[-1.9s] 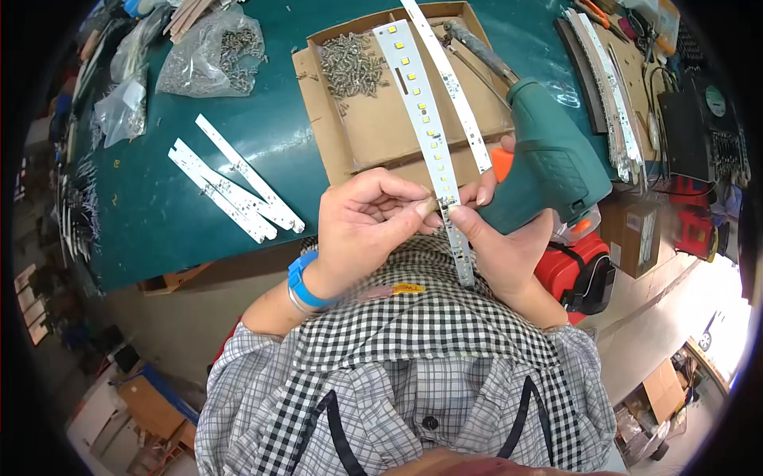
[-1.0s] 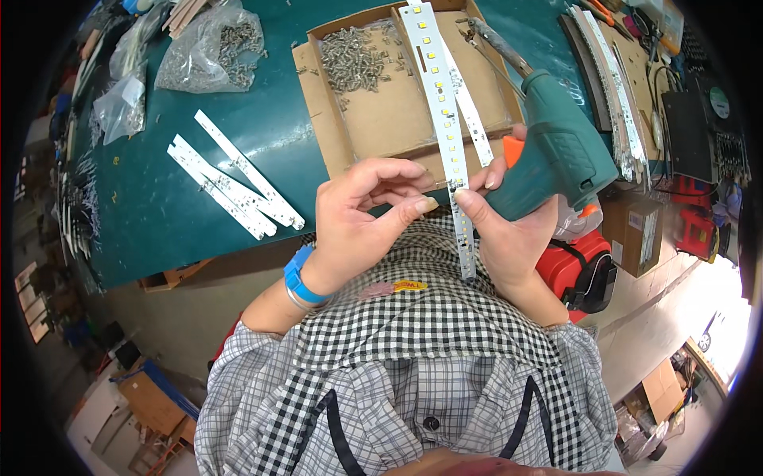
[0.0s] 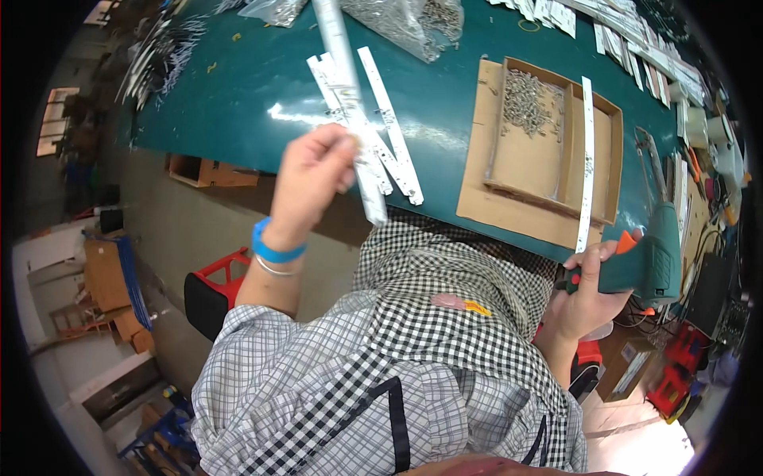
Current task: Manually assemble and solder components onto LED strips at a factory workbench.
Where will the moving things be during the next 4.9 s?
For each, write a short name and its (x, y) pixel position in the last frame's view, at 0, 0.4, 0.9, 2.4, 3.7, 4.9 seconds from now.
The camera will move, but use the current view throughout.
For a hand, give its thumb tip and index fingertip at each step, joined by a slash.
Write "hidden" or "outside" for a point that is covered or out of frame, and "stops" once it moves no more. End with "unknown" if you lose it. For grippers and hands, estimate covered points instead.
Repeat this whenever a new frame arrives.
green soldering gun: (657, 244) (636, 247) (643, 265) (621, 234) (641, 242) (652, 182)
white LED strip: (351, 107) (325, 120) (320, 123) (348, 111) stops
small metal component: hidden hidden hidden hidden (555, 201) (590, 200)
left hand: (354, 140)/(361, 147) (325, 133)/(324, 146) (317, 136)/(311, 150) (551, 141)/(556, 135) (546, 199)/(552, 193) (583, 203)/(585, 195)
right hand: (591, 247)/(633, 230) (565, 260)/(611, 239) (575, 273)/(622, 255) (572, 250)/(593, 241) (585, 247)/(623, 228) (594, 199)/(612, 200)

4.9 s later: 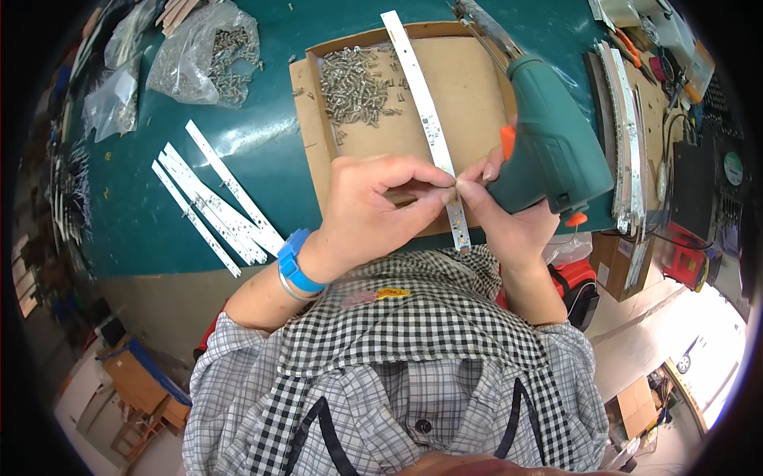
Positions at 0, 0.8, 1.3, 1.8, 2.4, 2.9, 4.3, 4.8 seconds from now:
green soldering gun: (548, 121) (549, 111) (558, 118) (560, 174) (556, 175) (632, 174) (634, 152) (534, 123)
white LED strip: (434, 129) (434, 129) (434, 129) (434, 129) (434, 129) (434, 129) (404, 122) (219, 188)
white LED strip: hidden hidden hidden hidden hidden hidden (535, 108) (420, 95)
small metal component: (454, 183) (419, 115) (419, 115) (416, 113) (415, 115) (419, 116) hidden hidden
left hand: (446, 191)/(445, 181) (408, 117)/(410, 109) (407, 118)/(409, 108) (408, 115)/(407, 107) (407, 116)/(406, 109) (411, 116)/(410, 109) (432, 256)/(449, 241) (290, 282)/(300, 266)
right hand: (462, 178)/(487, 171) (474, 169)/(511, 115) (488, 179)/(516, 125) (523, 247)/(554, 186) (518, 248)/(540, 194) (585, 242)/(596, 176) (556, 187)/(595, 161) (481, 172)/(505, 157)

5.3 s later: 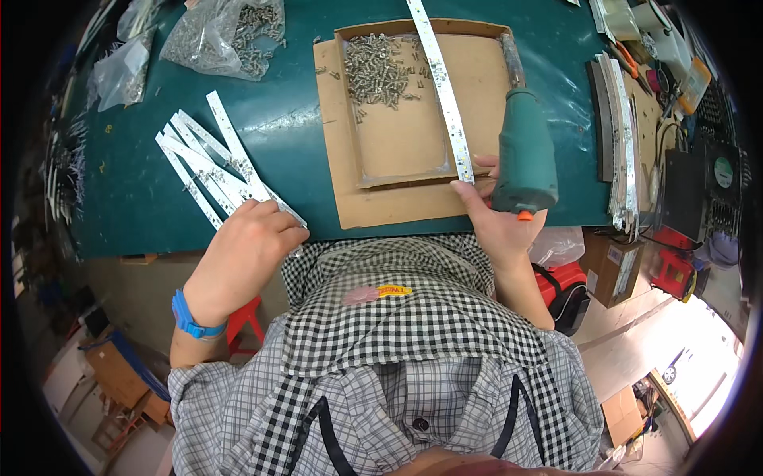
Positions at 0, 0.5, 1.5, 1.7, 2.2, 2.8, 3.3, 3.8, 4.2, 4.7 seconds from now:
green soldering gun: (525, 140) (510, 154) (510, 164) (524, 174) (589, 166) (580, 142) (566, 152) (571, 147) (549, 167) (538, 176)
white LED strip: (442, 83) (432, 85) (429, 94) (430, 94) (433, 97) (433, 97) (433, 97) (433, 97) (433, 97) (435, 106)
small metal component: hidden hidden hidden hidden hidden (442, 175) (470, 199) (483, 211) (453, 179) (418, 126)
left hand: (282, 248)/(299, 237) (311, 108)/(322, 82) (309, 30)/(305, 24) (361, 53)/(362, 50) (315, 105)/(321, 95) (430, 180)/(428, 163) (467, 207)/(463, 192) (461, 210)/(477, 198) (439, 182)/(443, 173) (407, 130)/(406, 122)
right hand: (464, 183)/(496, 160) (461, 191)/(503, 159) (473, 181)/(505, 165) (466, 192)/(502, 173) (520, 192)/(554, 171) (501, 187)/(529, 161) (474, 206)/(498, 187) (484, 209)/(531, 144) (483, 199)/(516, 169) (475, 206)/(498, 184)

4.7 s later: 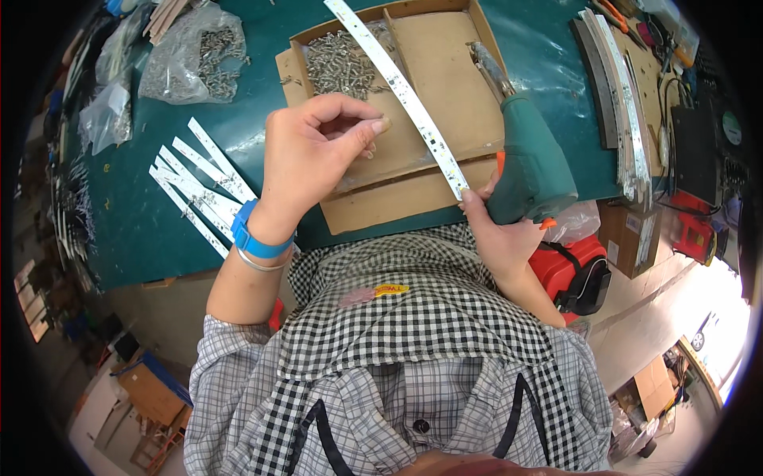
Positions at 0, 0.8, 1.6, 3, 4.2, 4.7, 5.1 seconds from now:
green soldering gun: (531, 152) (574, 147) (581, 157) (563, 111) (546, 142) stops
small metal component: (386, 120) (391, 82) (470, 206) (392, 81) stops
left hand: (375, 126)/(374, 117) (380, 85)/(380, 81) (459, 206)/(462, 211) (381, 84)/(383, 74) (385, 85)/(384, 76) stops
right hand: (466, 194)/(488, 166) (517, 203)/(545, 147) (470, 223)/(514, 139) (495, 178)/(527, 117) (505, 209)/(527, 158) (504, 205)/(522, 161) (503, 205)/(521, 166)

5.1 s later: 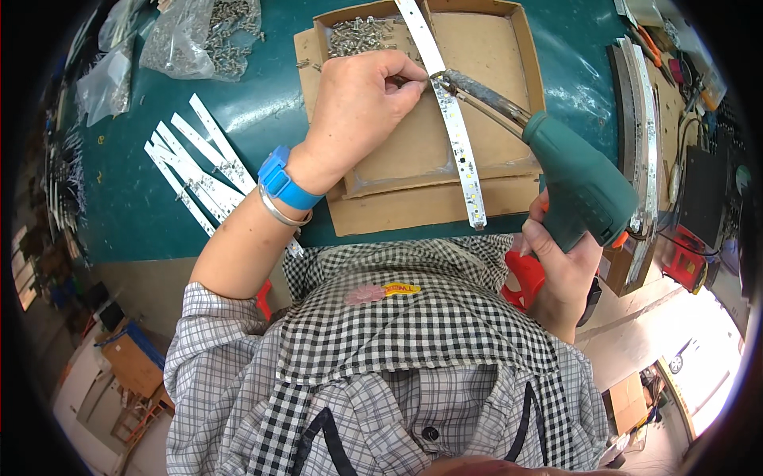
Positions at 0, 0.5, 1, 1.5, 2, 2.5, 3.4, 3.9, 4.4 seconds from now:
green soldering gun: (572, 167) (633, 173) (692, 206) (659, 167) (691, 193) (577, 128) (540, 111) (570, 136) (569, 184)
white LED strip: (448, 102) (448, 102) (448, 102) (448, 102) (442, 88) (351, 148) (264, 139) stops
white LED strip: hidden hidden hidden hidden (664, 128) (444, 92) (423, 90) (434, 95) (433, 85)
left hand: (421, 81)/(420, 72) (420, 81)/(420, 72) (413, 82)/(412, 75) (419, 82)/(418, 68) (457, 172)/(467, 162) (358, 259)/(376, 240) (290, 184)/(297, 148) (375, 147)/(393, 128) (481, 174)/(496, 153)
right hand: (522, 228)/(545, 190) (575, 227)/(595, 171) (648, 197)/(667, 205) (637, 188)/(667, 181) (645, 193)/(668, 199) (492, 181)/(527, 150) (479, 164)/(515, 145) (495, 179)/(523, 154) (482, 197)/(504, 184)

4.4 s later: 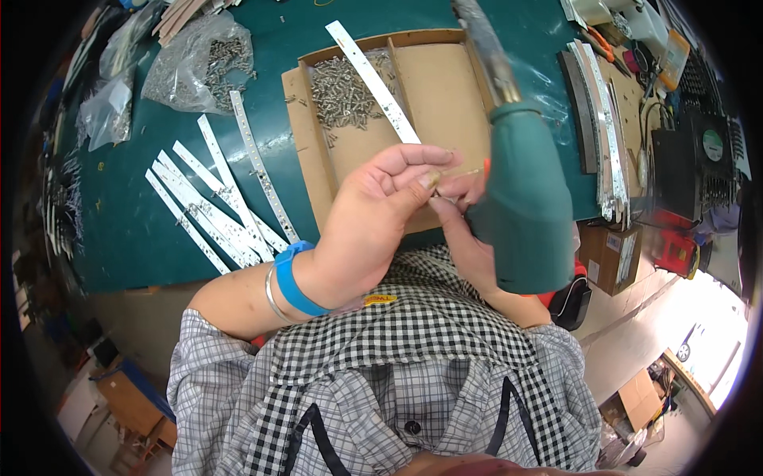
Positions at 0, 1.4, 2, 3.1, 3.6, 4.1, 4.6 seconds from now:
green soldering gun: (525, 178) (565, 152) (483, 138) (486, 140) (491, 140) (490, 140) (532, 157)
small metal component: (435, 190) (454, 205) (381, 106) stops
left hand: (437, 176)/(451, 159) (436, 213)/(441, 200) (371, 106)/(372, 98) (364, 110)/(371, 99) (366, 108)/(373, 99) (367, 107)/(380, 99) (373, 109)/(374, 102)
right hand: (449, 203)/(465, 187) (454, 204)/(513, 139) (453, 188)/(460, 163) (448, 192)/(460, 170) (451, 194)/(461, 166) (452, 194)/(461, 165) (493, 213)/(511, 162)

